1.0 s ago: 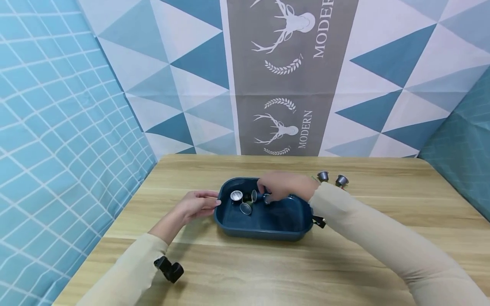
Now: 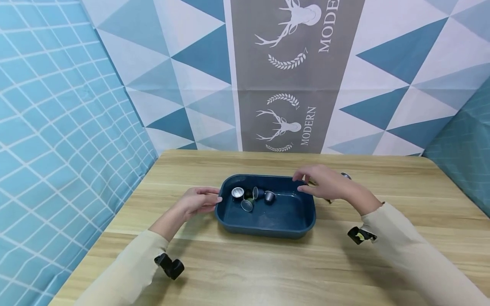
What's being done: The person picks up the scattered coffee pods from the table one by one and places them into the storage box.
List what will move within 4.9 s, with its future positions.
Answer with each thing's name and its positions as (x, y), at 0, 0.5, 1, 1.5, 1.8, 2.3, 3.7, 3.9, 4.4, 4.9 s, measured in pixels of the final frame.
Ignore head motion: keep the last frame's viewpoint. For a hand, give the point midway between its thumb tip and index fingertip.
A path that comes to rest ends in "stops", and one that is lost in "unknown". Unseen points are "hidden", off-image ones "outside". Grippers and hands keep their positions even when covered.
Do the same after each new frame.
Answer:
dark blue coffee pod: (329, 201) (329, 201) (329, 201) (329, 194) (329, 194) (329, 195) (323, 191) (324, 190) (326, 185) (319, 182)
right hand: (292, 186) (308, 187) (322, 192) (325, 195) (323, 195) (321, 199) (315, 194) (316, 193) (318, 190) (311, 187)

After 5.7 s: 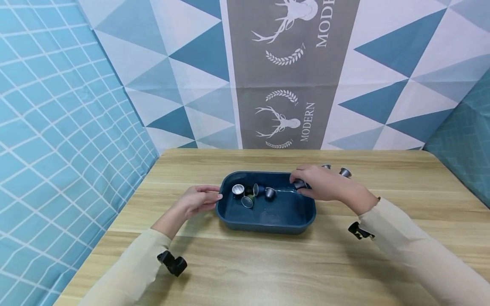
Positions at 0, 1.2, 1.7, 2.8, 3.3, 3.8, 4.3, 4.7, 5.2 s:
dark blue coffee pod: (300, 184) (260, 185) (241, 188) (230, 212) stops
right hand: (292, 189) (254, 190) (235, 194) (246, 190) (266, 184) (282, 180) (298, 178) (310, 181) (325, 184)

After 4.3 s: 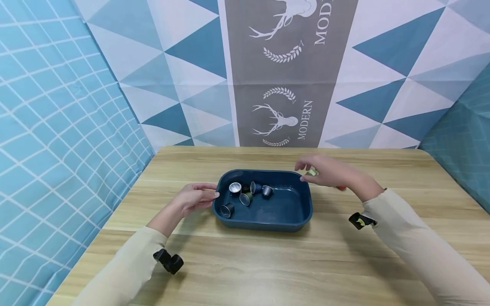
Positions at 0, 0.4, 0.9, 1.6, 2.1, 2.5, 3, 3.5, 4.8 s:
red coffee pod: (341, 188) (341, 188) (341, 188) (341, 188) (338, 184) (339, 185) (336, 185) (332, 184) (321, 182)
right hand: (295, 176) (308, 180) (322, 183) (332, 183) (333, 185) (331, 189) (328, 190) (324, 188) (312, 186)

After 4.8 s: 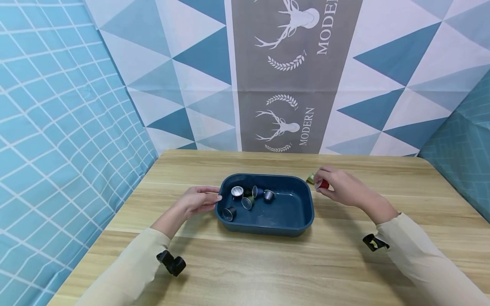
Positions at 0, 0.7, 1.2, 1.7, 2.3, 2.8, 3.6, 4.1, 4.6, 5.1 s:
red coffee pod: (323, 184) (315, 184) (308, 183) (292, 182) (269, 184) (250, 184) (238, 198) (238, 202) stops
right hand: (314, 190) (306, 191) (299, 190) (283, 190) (263, 191) (243, 191) (232, 203) (234, 207) (235, 204) (249, 198)

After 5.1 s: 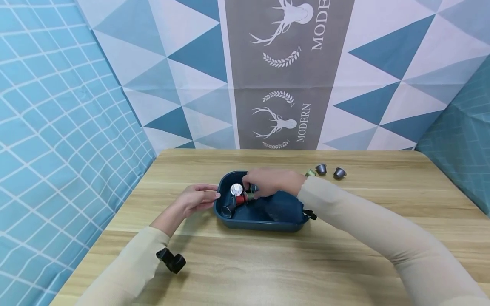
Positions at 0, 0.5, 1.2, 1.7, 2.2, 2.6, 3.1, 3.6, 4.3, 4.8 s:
right hand: (247, 195) (269, 185) (298, 174) (310, 167) (323, 167) (327, 170) (331, 174) (331, 176) stops

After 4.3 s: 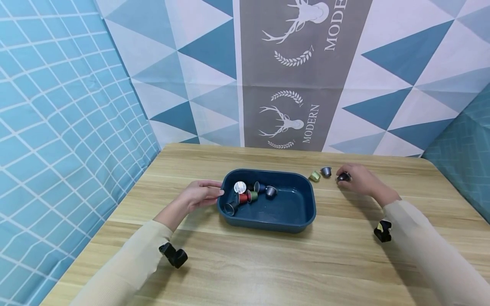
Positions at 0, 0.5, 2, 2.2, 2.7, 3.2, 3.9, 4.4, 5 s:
dark grey coffee pod: (344, 177) (342, 178) (337, 182) (336, 181) (332, 180) (320, 175) (292, 168) (274, 169) (264, 182)
right hand: (337, 180) (334, 181) (329, 186) (327, 186) (322, 186) (311, 182) (282, 174) (267, 177) (261, 190)

